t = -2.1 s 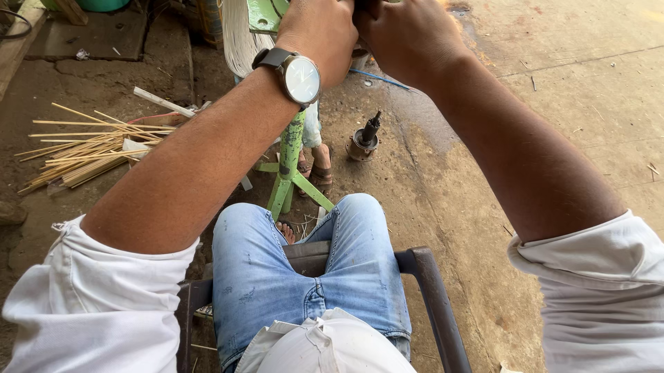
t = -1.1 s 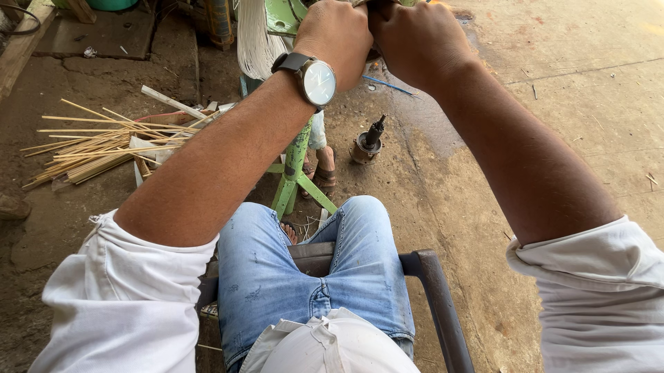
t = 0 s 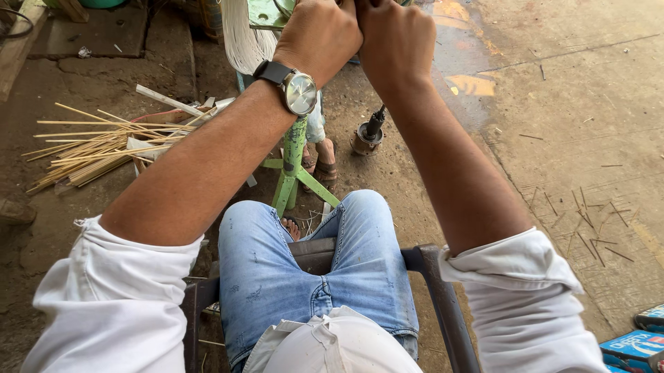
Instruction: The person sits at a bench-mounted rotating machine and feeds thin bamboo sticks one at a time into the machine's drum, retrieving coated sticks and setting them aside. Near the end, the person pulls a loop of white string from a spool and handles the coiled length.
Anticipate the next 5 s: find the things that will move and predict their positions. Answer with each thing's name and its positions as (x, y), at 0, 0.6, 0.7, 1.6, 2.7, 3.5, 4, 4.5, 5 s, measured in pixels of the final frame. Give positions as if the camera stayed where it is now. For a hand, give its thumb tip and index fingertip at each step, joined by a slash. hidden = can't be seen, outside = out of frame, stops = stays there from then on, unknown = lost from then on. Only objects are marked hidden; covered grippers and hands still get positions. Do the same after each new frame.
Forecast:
steel cylindrical motor housing: outside (358, 5) (359, 7) (358, 3) (279, 11) (303, 15) (322, 18) (331, 16) (335, 6)
left hand: (321, 27)/(316, 29) (319, 52)/(314, 34) (315, 53)/(310, 35) (369, 42)/(358, 25) (310, 47)/(282, 46) unknown
right hand: (370, 11)/(364, 4) (354, 73)/(360, 16) (367, 68)/(363, 28) (420, 180)/(430, 169) (417, 183)/(421, 177) (407, 179)/(410, 174) (417, 164)/(419, 158) (382, 94)/(396, 67) (339, 63)/(344, 40)

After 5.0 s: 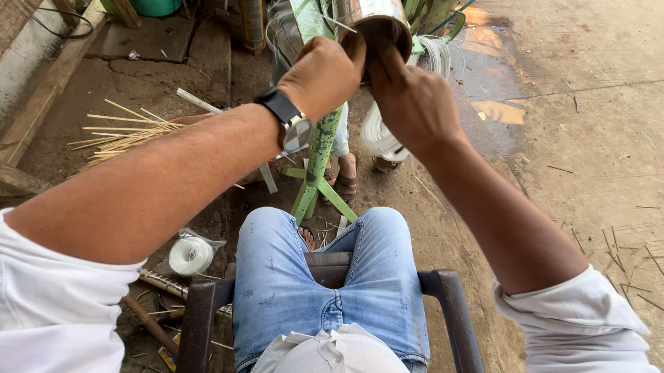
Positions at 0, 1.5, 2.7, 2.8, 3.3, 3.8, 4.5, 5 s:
steel cylindrical motor housing: (373, 29) hidden hidden hidden hidden hidden (362, 44) (369, 32)
thin bamboo stick: hidden hidden (232, 353) (232, 353) (201, 353) (280, 326) (477, 260) (521, 249)
thick wooden rod: (149, 323) (149, 323) (149, 323) (148, 322) outside hidden hidden hidden
right hand: (373, 83)/(380, 61) (446, 147)/(446, 126) (557, 265)/(542, 267) (559, 266)/(543, 269) (570, 278)/(546, 281) (444, 270)/(453, 254) (384, 235)/(384, 228) (456, 190)/(457, 185)

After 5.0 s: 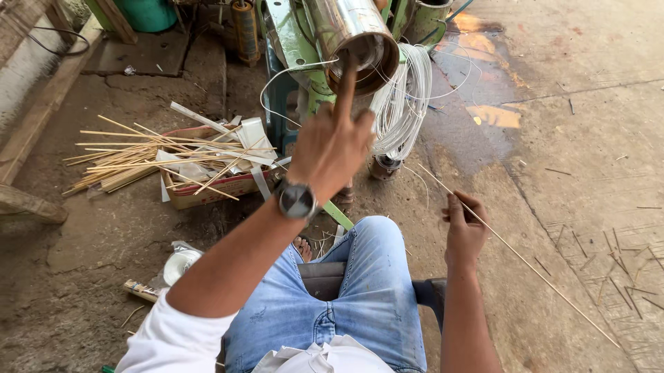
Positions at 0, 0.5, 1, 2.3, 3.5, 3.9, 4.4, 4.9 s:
steel cylindrical motor housing: (355, 44) (348, 52) (358, 53) (357, 56) (328, 35) (335, 42) (354, 44) (338, 47)
thin bamboo stick: (519, 256) (515, 244) (516, 243) (510, 241) (498, 237) (500, 238) (502, 237) (496, 234)
left hand: (365, 136)/(358, 123) (349, 107)/(339, 104) (351, 110)/(342, 105) (356, 102)/(343, 93) (341, 108)/(326, 105) (352, 112)/(334, 100) (354, 105)/(339, 108) (346, 100)/(332, 100)
right hand: (450, 197)/(451, 192) (442, 201)/(444, 198) (442, 203)/(443, 200) (438, 201)/(438, 199) (424, 198)/(426, 196) stops

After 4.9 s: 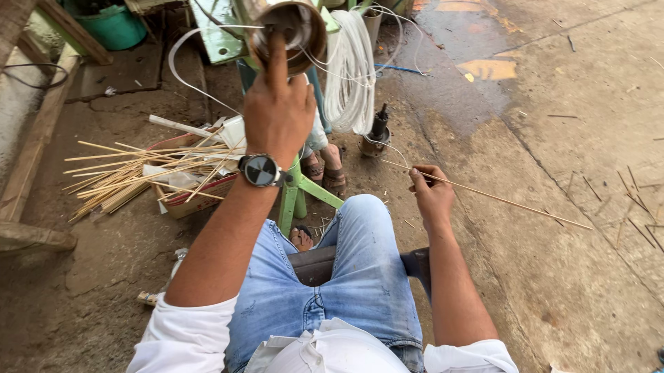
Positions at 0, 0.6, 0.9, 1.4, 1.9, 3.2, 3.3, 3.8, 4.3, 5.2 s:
steel cylindrical motor housing: (287, 31) (283, 35) (292, 32) (293, 33) (295, 37) (288, 45) (291, 44) (314, 43) (304, 51) (341, 24)
thin bamboo stick: (487, 195) (482, 194) (481, 194) (481, 193) (483, 193) (483, 193) (483, 193) (486, 195) (483, 197) (494, 102)
left hand: (306, 85)/(291, 87) (308, 83)/(295, 72) (310, 83)/(297, 72) (312, 83)/(297, 77) (312, 83)/(298, 81) (311, 87)/(293, 88) (311, 86)/(294, 90) (351, 88)/(333, 89) (342, 94)/(319, 96) (359, 99)/(346, 98)
right hand: (411, 166)/(412, 164) (409, 168)/(409, 166) (409, 166)/(409, 166) (408, 167)/(408, 167) (410, 168)/(410, 167) (410, 171)/(410, 171) (410, 172)/(410, 171) (414, 175)/(414, 174) (413, 176)/(414, 175) (386, 44)/(390, 48)

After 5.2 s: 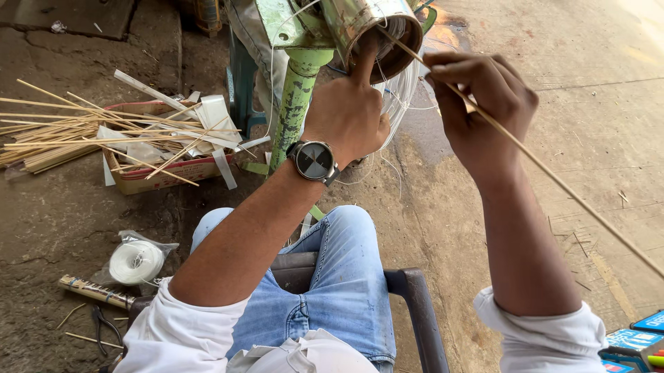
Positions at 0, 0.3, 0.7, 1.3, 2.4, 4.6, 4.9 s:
steel cylindrical motor housing: (376, 33) (381, 36) (381, 36) (383, 35) (381, 33) (354, 64) (349, 54)
thin bamboo stick: (524, 150) (527, 129) (538, 172) (531, 124) (513, 219) hidden (423, 160)
left hand: (375, 111)/(361, 108) (374, 113)/(363, 112) (373, 114)/(363, 111) (371, 113)/(360, 112) (387, 109)/(371, 102) (372, 106)/(355, 103) (349, 103)/(337, 104)
right hand: (432, 69)/(437, 75) (421, 56)/(427, 61) (412, 58)/(417, 64) (420, 55)/(426, 60) (406, 60)/(413, 66) unknown

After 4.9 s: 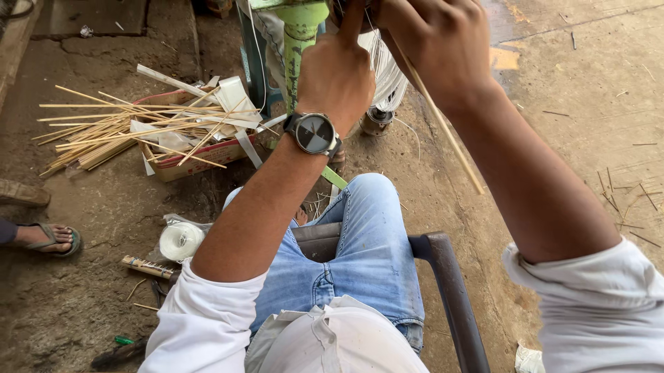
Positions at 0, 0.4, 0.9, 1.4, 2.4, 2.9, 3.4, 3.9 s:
steel cylindrical motor housing: (353, 10) (356, 12) (348, 10) outside outside outside outside outside
thin bamboo stick: (438, 116) (444, 118) (419, 100) (422, 20) (511, 151) (511, 184) (483, 174) (479, 171)
left hand: (359, 65)/(346, 68) (376, 67)/(361, 74) (369, 61)/(352, 65) (360, 70)/(358, 33) outside (314, 32)/(277, 4) (386, 43)/(369, 44) (380, 70)/(362, 73)
right hand: (390, 16)/(393, 19) (395, 18)/(402, 22) (382, 9)/(383, 3) outside (480, 106)/(486, 110) (488, 159)/(489, 164) (456, 154)/(458, 158) (449, 153)/(452, 156)

